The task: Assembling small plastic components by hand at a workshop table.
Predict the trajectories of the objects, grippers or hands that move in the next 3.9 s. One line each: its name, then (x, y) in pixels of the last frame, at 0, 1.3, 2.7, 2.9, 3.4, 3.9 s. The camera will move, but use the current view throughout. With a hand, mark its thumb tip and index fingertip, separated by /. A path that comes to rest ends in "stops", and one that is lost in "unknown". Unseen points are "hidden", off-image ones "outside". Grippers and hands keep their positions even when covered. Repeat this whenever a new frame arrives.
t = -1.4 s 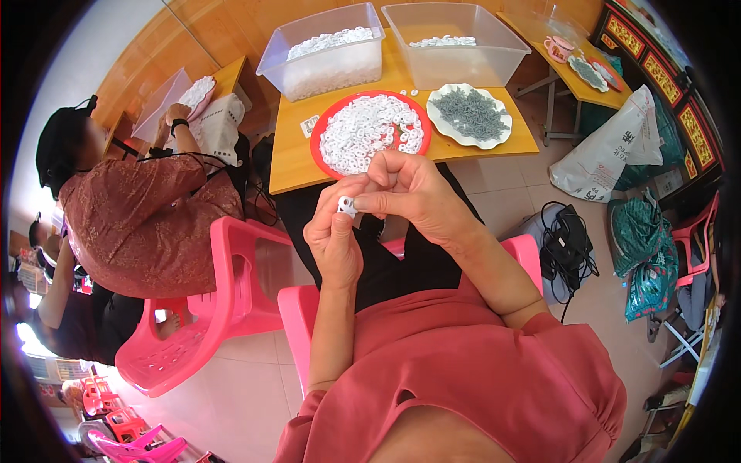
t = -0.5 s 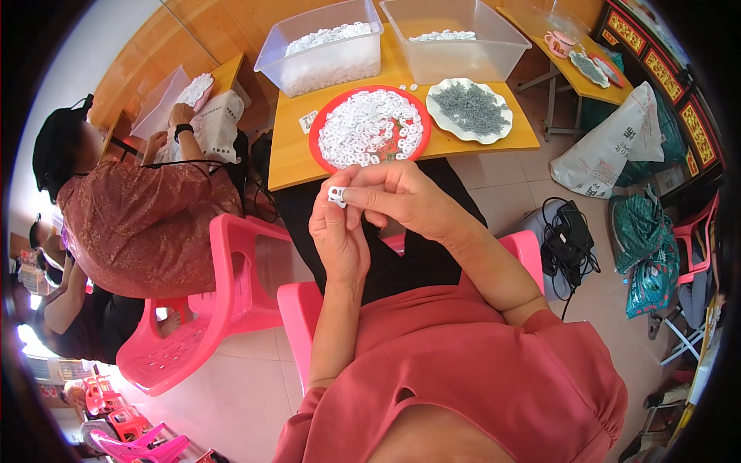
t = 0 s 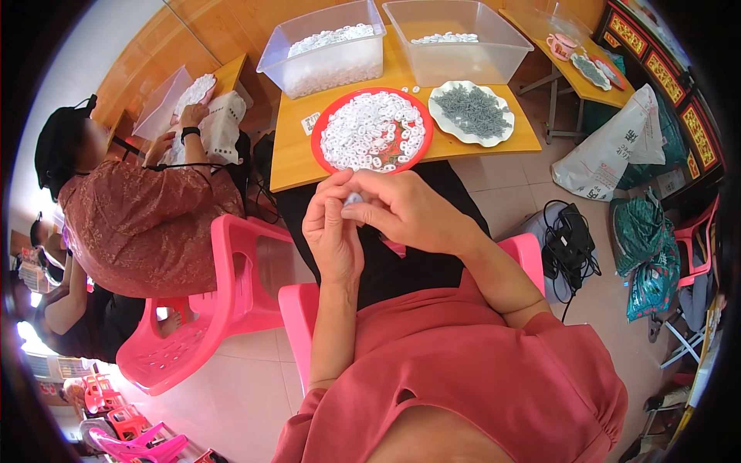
white two-hole cord lock: (352, 200) (347, 185) (347, 189) (343, 187) (347, 200) (347, 195)
left hand: (329, 207)/(340, 188) (346, 200)/(346, 180) (339, 202)/(348, 180) (332, 203)/(342, 182) (331, 215)/(353, 183) (334, 205)/(354, 188)
right hand: (353, 213)/(353, 216) (368, 185)/(367, 174) (359, 196)/(360, 221) (358, 209)/(350, 197) (361, 217)/(372, 211) (353, 217)/(355, 200)

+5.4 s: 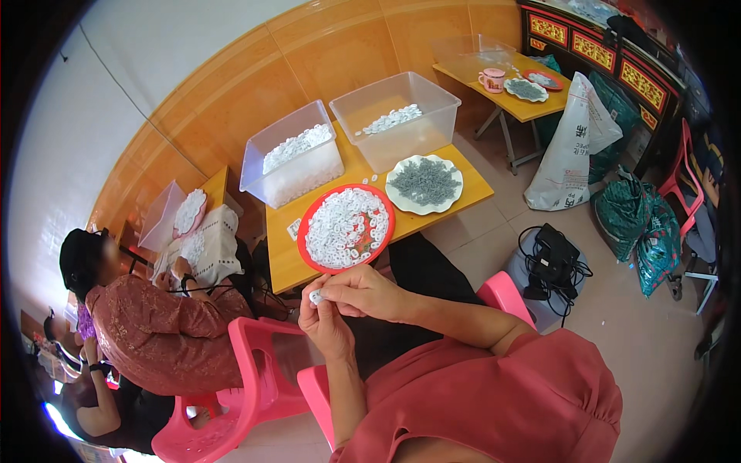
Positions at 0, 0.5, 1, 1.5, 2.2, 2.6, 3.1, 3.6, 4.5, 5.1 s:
white two-hole cord lock: (316, 296) (336, 303) hidden hidden hidden hidden hidden hidden hidden hidden
left hand: (324, 307)/(322, 291) (300, 310)/(304, 285) (297, 294)/(306, 286) (307, 291)/(314, 284) (316, 287)/(323, 282) unknown
right hand: (328, 300)/(330, 320) (345, 309)/(352, 321) (368, 201)/(365, 209) (371, 231)/(370, 229) (367, 237)/(365, 236) (362, 238)/(362, 234) (352, 239)/(353, 236) (355, 240)/(356, 235) (359, 239)/(360, 233) (360, 249)/(360, 242)

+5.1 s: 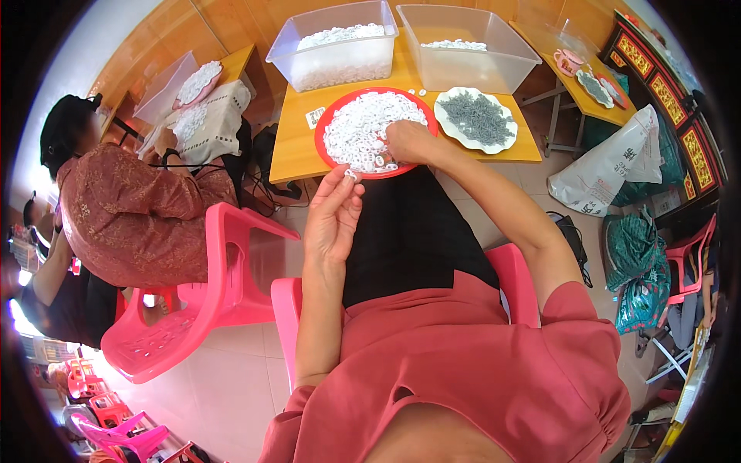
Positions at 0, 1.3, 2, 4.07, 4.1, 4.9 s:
small white plastic plunger: (351, 175) (331, 173) stops
left hand: (347, 189)/(348, 175) (331, 190)/(323, 178) (331, 191)/(325, 179) stops
right hand: (397, 157)/(399, 150) (353, 179)/(337, 163) (354, 180)/(337, 162) (357, 179)/(351, 168) stops

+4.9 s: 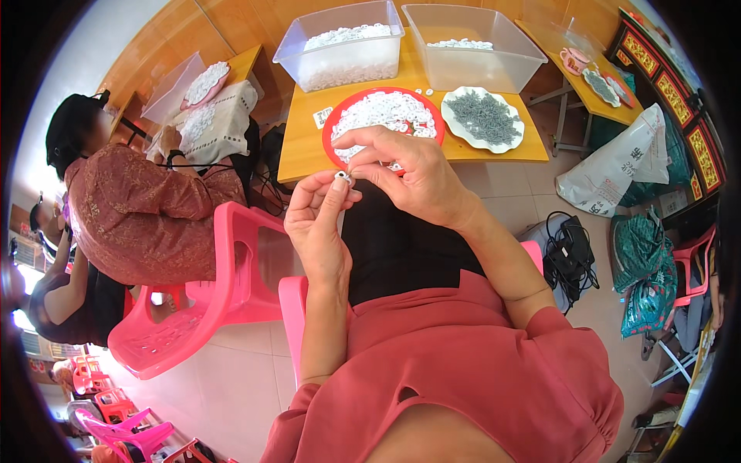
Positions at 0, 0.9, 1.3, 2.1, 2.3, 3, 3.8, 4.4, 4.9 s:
left hand: (342, 192)/(336, 182) (344, 188)/(339, 181) (348, 188)/(343, 181) (352, 190)/(345, 184) (353, 189)/(347, 183) (329, 183)/(327, 177) (330, 183)/(329, 176) (327, 186)/(330, 178) (342, 184)/(340, 179)
right hand: (363, 179)/(361, 171) (362, 177)/(359, 156) (370, 181)/(367, 177) (368, 182)/(369, 182) (366, 183)/(366, 185) (390, 165)/(398, 162) (383, 166)/(387, 161) (378, 168)/(371, 149) (383, 166)/(371, 155)

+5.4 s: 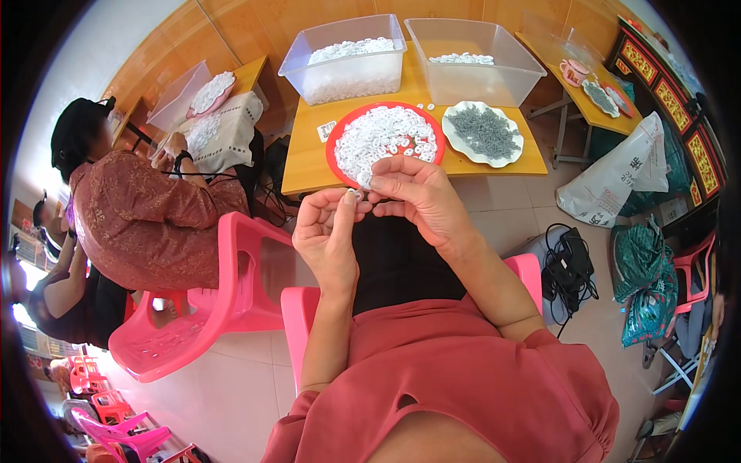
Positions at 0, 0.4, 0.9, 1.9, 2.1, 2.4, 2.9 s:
small white plastic plunger: (353, 193) (354, 190) (357, 195) (360, 210) (361, 213) (361, 212) (362, 206)
white plastic cord lock housing: (366, 178) (360, 181) (361, 187) (362, 203) stops
left hand: (351, 205)/(346, 201) (353, 203)/(348, 199) (358, 208)/(347, 200) (369, 220)/(377, 196) (368, 224)/(375, 200) (371, 224)/(374, 200) (361, 217)/(369, 196)
right hand: (384, 185)/(376, 180) (373, 195)/(372, 178) (377, 199)/(377, 178) (382, 210)/(402, 185) (381, 212)/(401, 188) (380, 214)/(400, 188) (374, 206)/(370, 219)

